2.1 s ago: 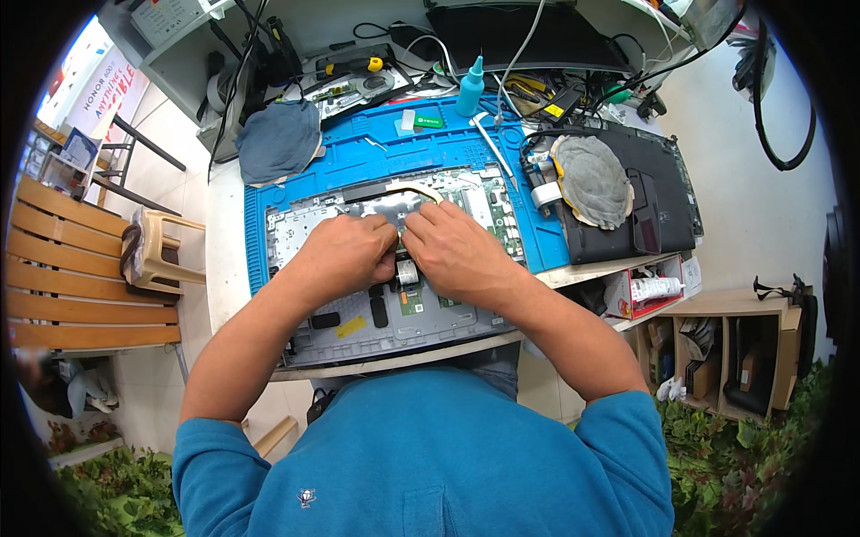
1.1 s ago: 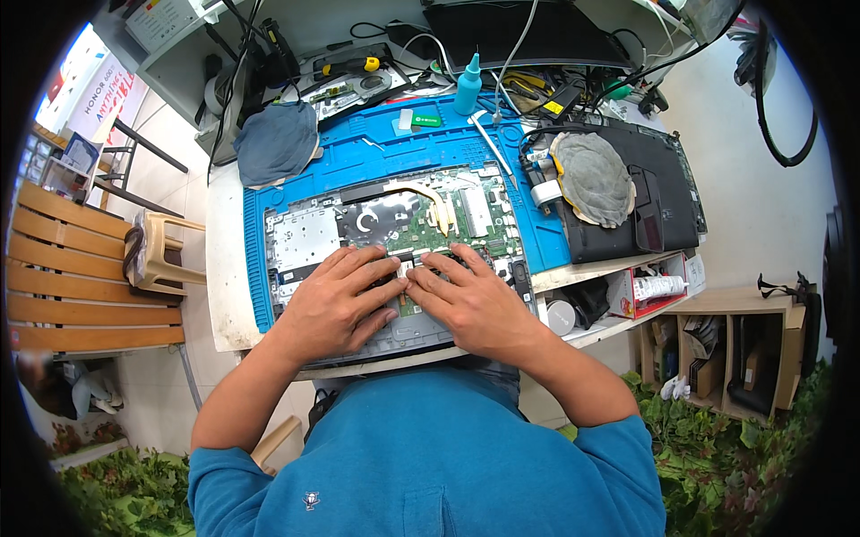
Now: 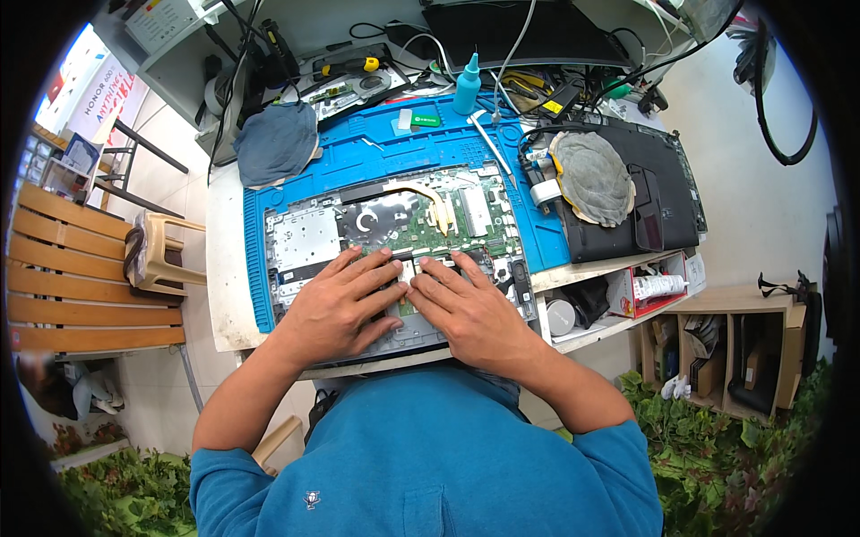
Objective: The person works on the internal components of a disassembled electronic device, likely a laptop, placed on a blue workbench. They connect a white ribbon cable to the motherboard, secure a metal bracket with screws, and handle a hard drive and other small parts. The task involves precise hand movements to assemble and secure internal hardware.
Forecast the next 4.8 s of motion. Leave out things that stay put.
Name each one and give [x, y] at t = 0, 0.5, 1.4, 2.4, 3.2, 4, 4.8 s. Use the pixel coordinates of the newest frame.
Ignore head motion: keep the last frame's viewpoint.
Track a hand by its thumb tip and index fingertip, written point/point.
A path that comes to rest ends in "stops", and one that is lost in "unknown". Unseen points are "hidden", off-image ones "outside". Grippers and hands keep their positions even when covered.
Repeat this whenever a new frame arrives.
left hand: [395, 322]/[403, 286] [392, 307]/[404, 265] [345, 317]/[325, 265] [323, 340]/[323, 330] [328, 348]/[327, 338] [316, 396]/[312, 386] [172, 321]/[169, 314]
right hand: [437, 317]/[416, 288] [431, 311]/[416, 289] [463, 342]/[450, 323] [471, 327]/[480, 299] [464, 318]/[471, 291] [520, 325]/[528, 303] unknown

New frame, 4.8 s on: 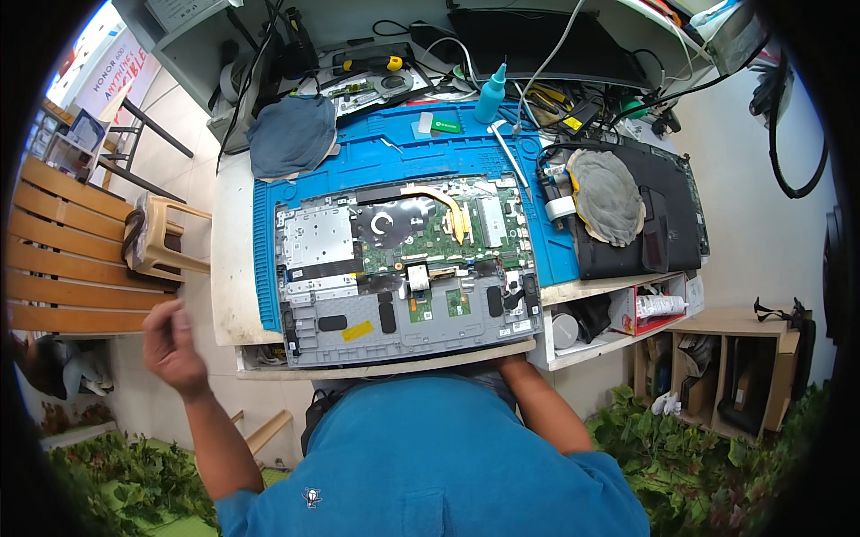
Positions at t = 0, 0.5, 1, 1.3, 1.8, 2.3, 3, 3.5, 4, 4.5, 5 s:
left hand: [173, 310]/[170, 302] [368, 274]/[408, 257] [360, 263]/[390, 254] [374, 270]/[391, 261] [389, 261]/[388, 257] [386, 261]/[389, 255] [412, 344]/[418, 275] [414, 325]/[428, 264] [381, 288]/[393, 249] [296, 326]/[289, 294] [286, 304]/[280, 277]

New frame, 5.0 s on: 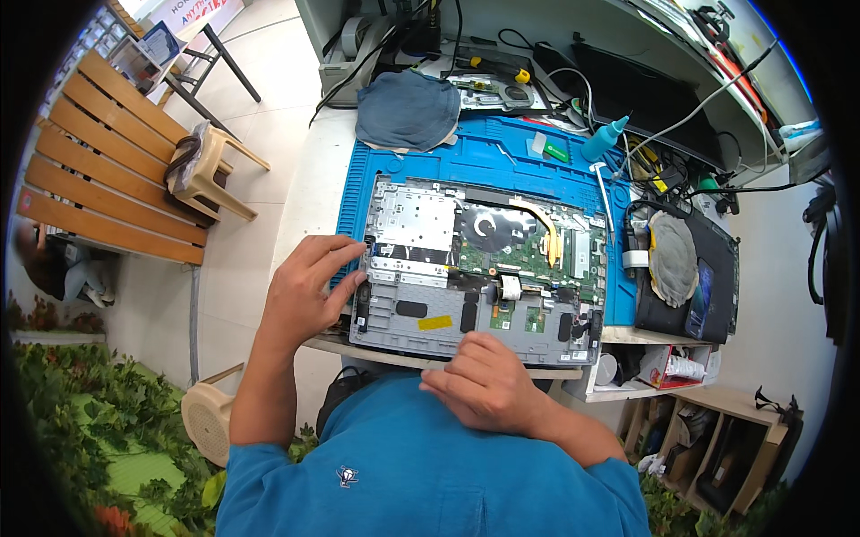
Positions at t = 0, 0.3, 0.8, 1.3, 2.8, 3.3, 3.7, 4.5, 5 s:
blue-grey round cloth: [408, 110] [408, 110] [408, 110] [408, 110] [386, 74] [378, 126] stops
left hand: [358, 277]/[362, 249] [369, 259]/[372, 235] [361, 258]/[356, 240] [350, 248]/[344, 235] [357, 82]/[353, 79] [362, 130]/[370, 113] outside/[654, 509] [414, 416]/[452, 376] [369, 263]/[372, 239]
right hand: [433, 382]/[430, 375] [443, 383]/[454, 380] [453, 359]/[456, 348] outside [587, 360]/[590, 387] [585, 356]/[588, 383] [586, 354]/[589, 382] [592, 356]/[592, 382] [586, 346]/[595, 371]

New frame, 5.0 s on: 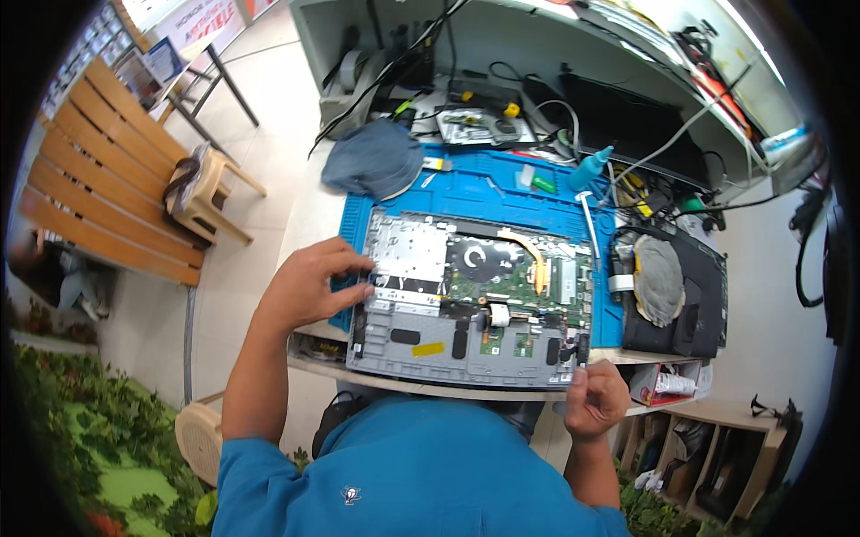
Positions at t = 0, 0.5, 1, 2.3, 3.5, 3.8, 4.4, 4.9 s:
small green circuit board with yellow tape: hidden hidden hidden [366, 218] [375, 251] [374, 248] [372, 251] [371, 255]
long black ribbon cable: [408, 285] [408, 285] [408, 285] [408, 285] [404, 278] [402, 277] [390, 278] [390, 278]
left hand: [367, 291]/[370, 268] [377, 278]/[377, 259] [445, 126]/[458, 111] [366, 209]/[372, 195] [384, 234]/[384, 230] [380, 238]/[381, 229] [377, 240]/[377, 233] [374, 242]/[378, 232]
right hand: [574, 369]/[584, 392] [532, 350]/[552, 366] [558, 367]/[575, 382] [370, 227]/[375, 234] [393, 284]/[400, 268] [391, 286]/[392, 270] [379, 292]/[385, 271] [378, 292]/[386, 273]

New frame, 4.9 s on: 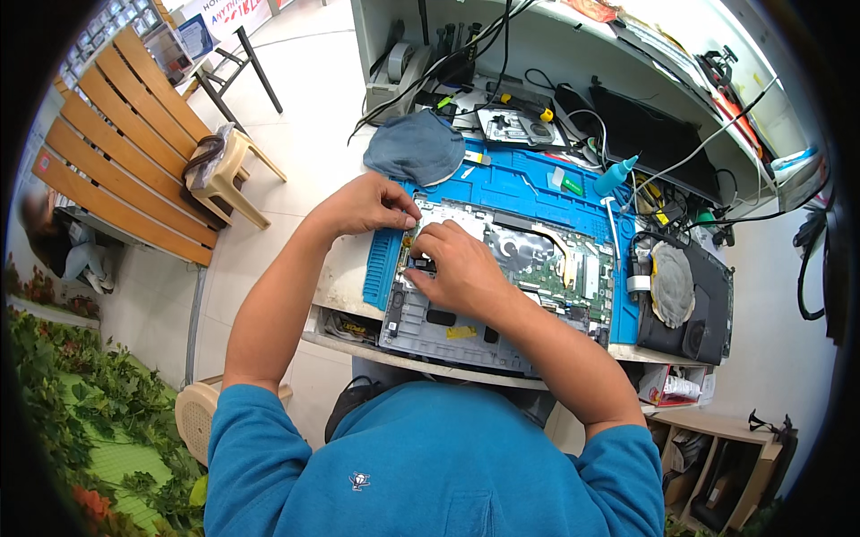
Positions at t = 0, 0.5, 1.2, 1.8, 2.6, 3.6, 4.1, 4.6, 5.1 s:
blue-grey round cloth: [415, 148] [415, 148] [415, 148] [415, 148] [415, 148] [407, 133] [352, 107] [416, 153] [414, 153]
left hand: [410, 228]/[413, 219] [413, 234]/[412, 222] [408, 231]/[408, 220] [395, 282]/[392, 272] [388, 271]/[382, 265] [382, 146]/[385, 138] [308, 120]/[310, 99] [374, 156]/[382, 138] [386, 237]/[388, 213]
right hand: [411, 276]/[420, 258] [413, 272]/[422, 258] [416, 271]/[417, 245] [415, 271]/[415, 244] [408, 272]/[409, 247] [425, 284]/[427, 259] [539, 318]/[549, 287] [628, 339]/[641, 324] [575, 316]/[582, 296]

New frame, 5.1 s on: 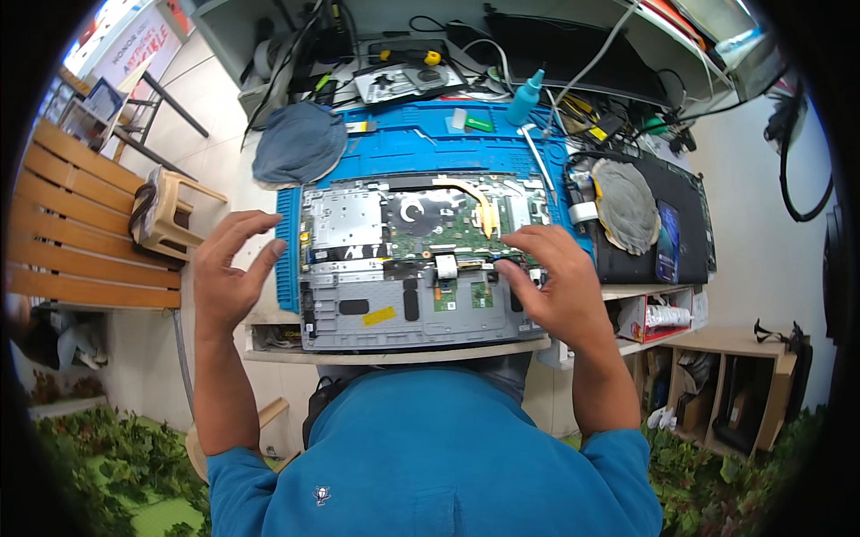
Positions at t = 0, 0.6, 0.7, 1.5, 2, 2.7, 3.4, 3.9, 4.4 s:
left hand: [278, 242]/[273, 217] [287, 256]/[286, 238] [289, 257]/[288, 239] [294, 261]/[292, 245] [311, 256]/[305, 254] [314, 243]/[316, 256] [290, 241]/[293, 242] [289, 247]/[291, 246] [289, 256]/[293, 252]
right hand: [506, 268]/[509, 243] [349, 264]/[344, 242] [340, 264]/[336, 243] [326, 259]/[329, 245] [326, 259]/[326, 243] [322, 261]/[319, 243] [327, 262]/[326, 250] stops

